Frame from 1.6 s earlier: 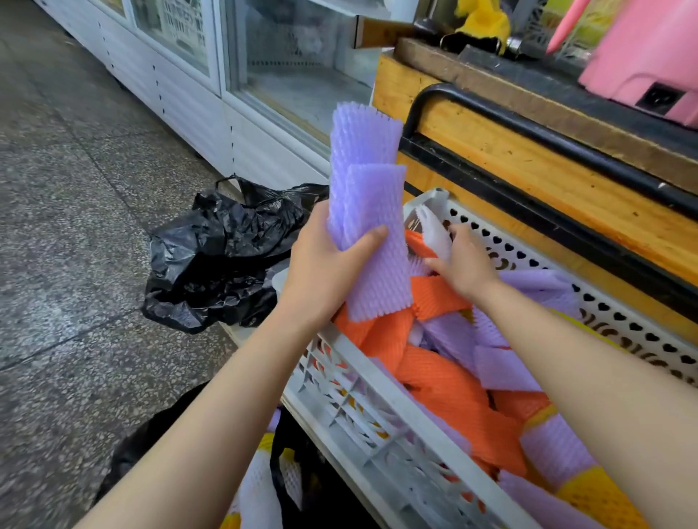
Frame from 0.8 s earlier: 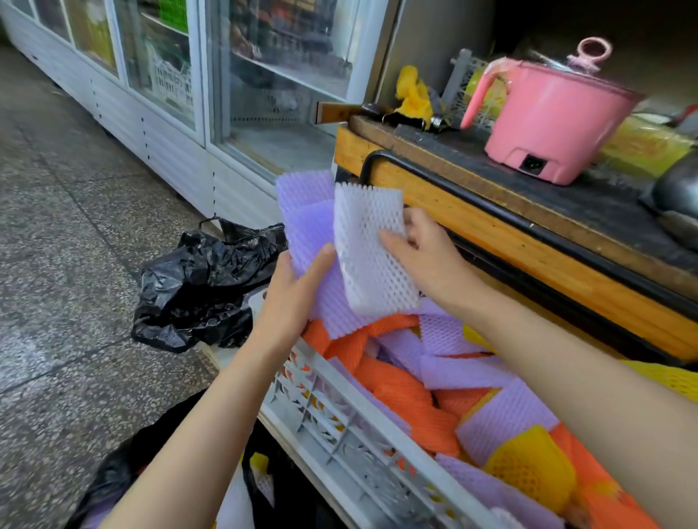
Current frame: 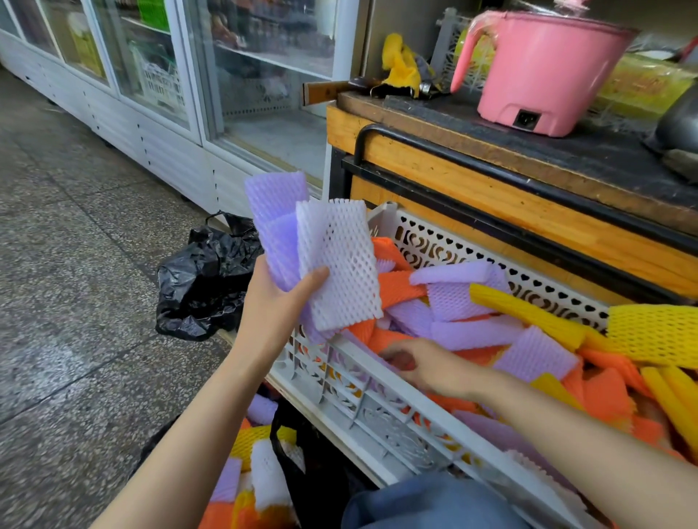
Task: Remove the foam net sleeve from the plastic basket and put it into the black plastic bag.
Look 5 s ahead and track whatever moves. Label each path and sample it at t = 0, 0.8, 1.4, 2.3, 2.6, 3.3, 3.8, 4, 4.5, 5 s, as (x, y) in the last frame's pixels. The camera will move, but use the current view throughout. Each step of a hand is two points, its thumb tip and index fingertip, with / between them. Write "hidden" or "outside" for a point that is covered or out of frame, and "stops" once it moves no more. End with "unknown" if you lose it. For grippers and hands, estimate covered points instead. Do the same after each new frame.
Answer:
bunch of purple foam net sleeves: (279, 235) (154, 287) (103, 379) (173, 486) (198, 469) (218, 438) stops
white foam net sleeve: (339, 263) (215, 318) (129, 422) hidden hidden hidden hidden hidden hidden hidden
purple foam net sleeve: (369, 358) (228, 295) (142, 416) (236, 461) (236, 482) (230, 509) hidden hidden hidden hidden
orange foam net sleeve: (399, 287) (399, 287) (399, 287) (399, 287) (399, 287) (399, 287) (399, 287) (401, 287) (413, 261) (418, 256)
yellow foam net sleeve: (526, 314) (526, 314) (526, 314) (526, 314) (526, 314) (526, 314) (506, 314) (501, 320) (494, 276) (447, 268)
black plastic bag: (267, 464) (267, 464) (267, 464) (222, 503) (220, 501) (327, 450) stops
left hand: (329, 271)/(300, 249) (217, 326)/(201, 298) (148, 412)/(141, 386) (231, 459)/(237, 428) (228, 498)/(226, 477) (289, 364)/(296, 338) (412, 289)/(413, 264) (400, 304)/(397, 266) (402, 257)/(401, 255) (433, 274)/(453, 266)
right hand: (382, 379)/(375, 367) (240, 327)/(260, 304) (251, 438)/(264, 396) (294, 428)/(294, 435) (293, 425)/(296, 438) (384, 346)/(384, 306) (506, 318)/(511, 298) (507, 317)/(505, 313) (533, 271)/(532, 262) (495, 246)/(485, 258)

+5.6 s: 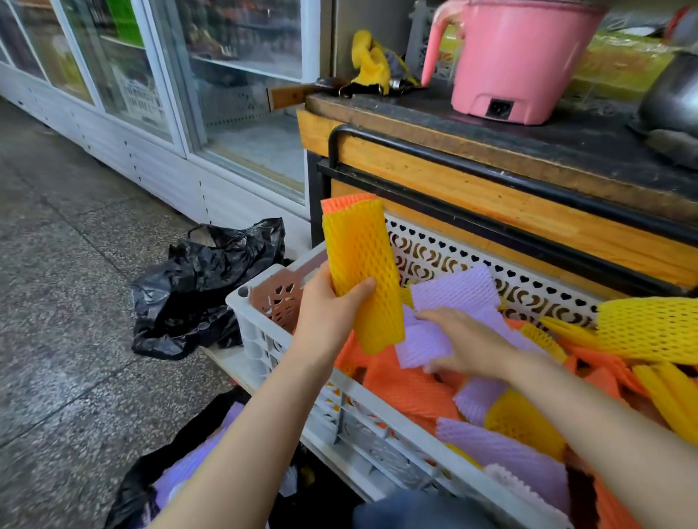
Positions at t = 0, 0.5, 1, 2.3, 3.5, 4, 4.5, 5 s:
orange foam net sleeve: (347, 204) (334, 214) (318, 216) (331, 202) (156, 286) (167, 393) (213, 395) (241, 428)
yellow foam net sleeve: (363, 275) (358, 272) (326, 240) (320, 230) (130, 321) (160, 422) (196, 419) (229, 448)
purple foam net sleeve: (436, 336) (412, 254) (352, 266) (358, 270) (162, 346) (164, 441) (198, 429) (232, 461)
orange and purple foam net sleeves: hidden hidden hidden (467, 349) (237, 315) (211, 445) (224, 445) (252, 479)
left hand: (371, 278)/(364, 260) (364, 275)/(354, 264) (371, 268)/(373, 263) (361, 269)/(352, 254) (169, 357)/(166, 345) (188, 425)/(199, 445) (219, 459)/(190, 444) (238, 491)/(210, 467)
right hand: (418, 366)/(414, 311) (414, 253)/(421, 242) (381, 261)/(356, 246) (459, 357)/(457, 320) (204, 322)/(216, 310) (183, 447)/(195, 435) (240, 478)/(248, 439) (294, 483)/(289, 457)

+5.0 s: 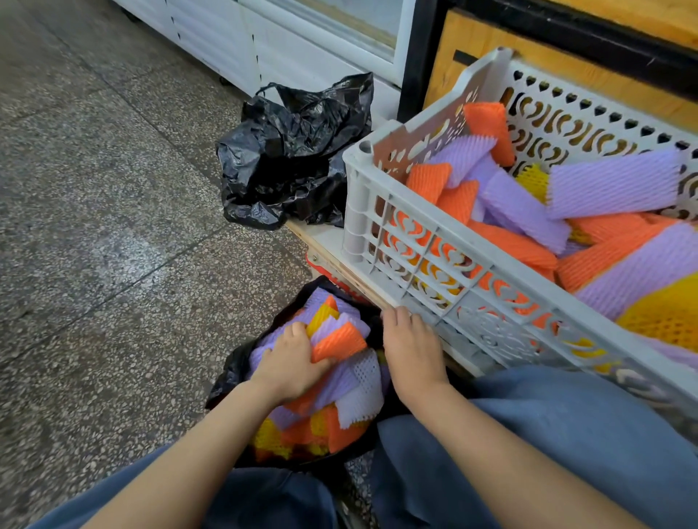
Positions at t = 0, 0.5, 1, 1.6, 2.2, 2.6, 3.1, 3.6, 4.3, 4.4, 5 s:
orange foam net sleeve: (329, 303) (337, 279) (362, 320) (352, 333) hidden hidden hidden hidden hidden hidden hidden
yellow foam net sleeve: (321, 319) (325, 303) (366, 338) (354, 340) (341, 335) stops
purple foam net sleeve: (327, 329) (345, 341) (365, 354) hidden hidden hidden hidden hidden hidden hidden hidden
orange and purple foam net sleeves: (336, 347) (343, 339) (361, 372) (354, 367) (361, 357) stops
purple foam net sleeve: (638, 270) (638, 270) (638, 270) (638, 270) (638, 270) (638, 270) (694, 235) outside outside outside outside
yellow foam net sleeve: (663, 312) (663, 312) (663, 312) (663, 312) (663, 312) (692, 318) outside outside outside outside outside
black plastic bag: (308, 376) (311, 380) (302, 380) (297, 385) (376, 367) stops
left hand: (335, 354)/(305, 333) (353, 344)/(327, 312) (369, 371)/(351, 326) (352, 360)/(338, 329) (553, 242)/(548, 226) (633, 252)/(632, 216) (660, 213)/(646, 205) outside outside outside outside
right hand: (387, 355)/(385, 333) (383, 319)/(375, 331) (384, 314)/(381, 337) (383, 336)/(389, 351) (660, 241)/(667, 195) outside outside outside outside outside outside

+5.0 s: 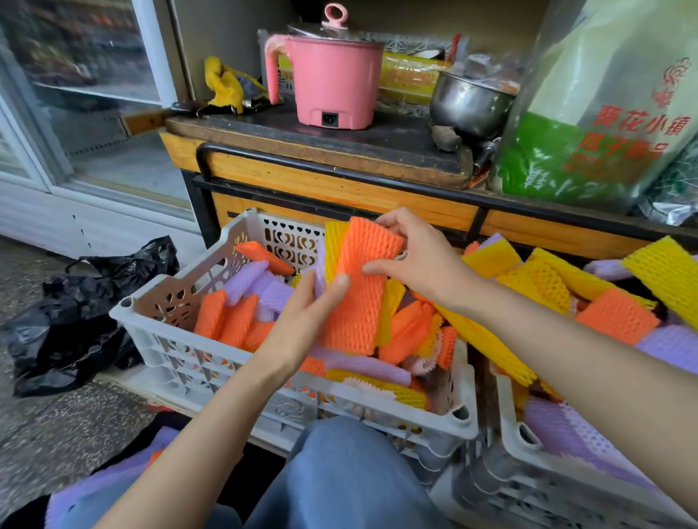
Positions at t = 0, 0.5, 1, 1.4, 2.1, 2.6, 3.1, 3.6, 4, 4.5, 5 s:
purple foam net sleeve: (321, 267) (285, 282) (212, 265) (223, 273) hidden hidden outside outside outside outside outside
yellow foam net sleeve: (335, 249) (309, 265) (240, 254) (275, 264) (6, 288) outside (40, 428) outside hidden hidden hidden
orange foam net sleeve: (361, 286) (333, 295) (266, 273) (281, 288) (38, 334) outside (49, 440) outside hidden hidden hidden
orange and yellow foam net sleeves: (412, 330) (404, 332) (352, 305) (305, 307) (3, 339) outside outside outside outside outside outside
black plastic bag: (131, 469) (131, 469) (131, 469) (131, 469) (131, 469) (131, 469) outside outside outside outside outside
left hand: (348, 275)/(353, 273) (333, 300)/(318, 301) (269, 278)/(248, 281) (306, 309)/(288, 280) (118, 336)/(87, 311) outside outside outside outside outside (56, 520)/(69, 527)
right hand: (356, 264)/(369, 222) (421, 353)/(402, 309) (364, 295)/(364, 275) (313, 272)/(315, 259) (109, 337)/(122, 281) (37, 438)/(45, 405) (72, 484)/(103, 415) outside outside (159, 464)/(174, 427) (99, 517)/outside

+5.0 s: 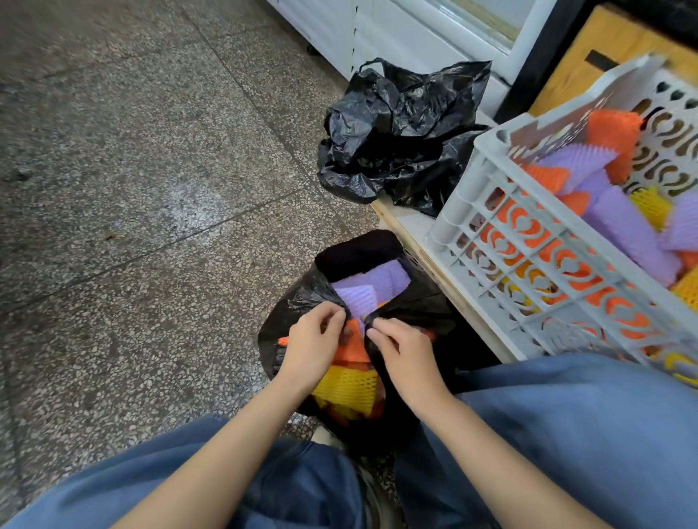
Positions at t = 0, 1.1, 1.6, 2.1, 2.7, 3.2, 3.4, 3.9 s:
black plastic bag: (354, 338) (322, 325) (338, 334) (332, 349) (329, 362) (354, 330) (354, 338) (319, 333)
left hand: (340, 311)/(349, 323) (331, 341)/(330, 353) (286, 299)/(294, 301) (344, 315)/(330, 327) (340, 319)/(335, 331) (270, 297)/(278, 311) (261, 285)/(270, 299) (324, 305)/(335, 309)
right hand: (369, 330)/(366, 345) (329, 344)/(327, 335) (369, 314)/(368, 323) (373, 303)/(368, 311) (361, 339)/(359, 337) (386, 323)/(390, 328) (366, 306)/(357, 321) (334, 326)/(318, 294)

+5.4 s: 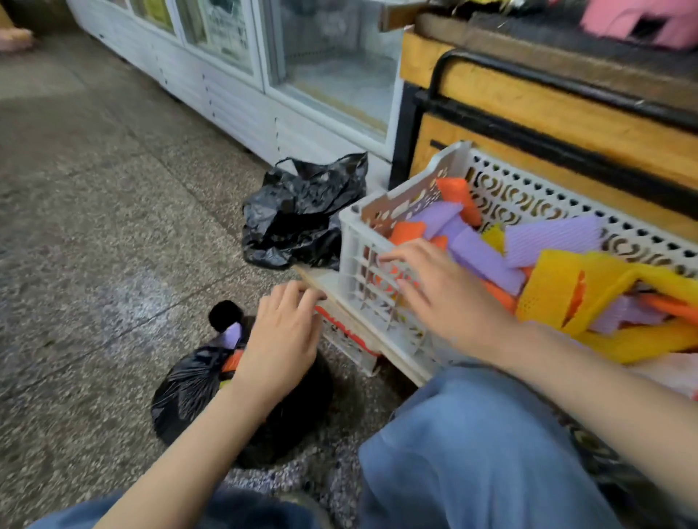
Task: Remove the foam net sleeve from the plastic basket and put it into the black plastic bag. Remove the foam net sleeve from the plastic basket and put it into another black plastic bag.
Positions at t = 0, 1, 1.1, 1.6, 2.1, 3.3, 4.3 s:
yellow and orange foam net sleeves: (554, 288) (570, 288) (571, 286) (616, 257) (605, 227) (639, 143) (508, 144)
yellow foam net sleeve: (600, 289) (609, 304) (606, 296) (687, 273) (624, 253) (590, 177) (483, 191)
purple foam net sleeve: (552, 240) (552, 240) (552, 240) (552, 240) (552, 240) (498, 167) (442, 201)
left hand: (317, 315)/(320, 298) (564, 281)/(532, 253) (581, 279)/(553, 266) (588, 235)/(572, 225) (578, 233)/(577, 218) (518, 176)/(520, 170) (309, 210)/(309, 212)
right hand: (398, 276)/(383, 258) (583, 301)/(591, 294) (587, 288)/(587, 281) (652, 250)/(659, 249) (574, 241)/(601, 229) (554, 163)/(566, 176) (459, 178)/(487, 169)

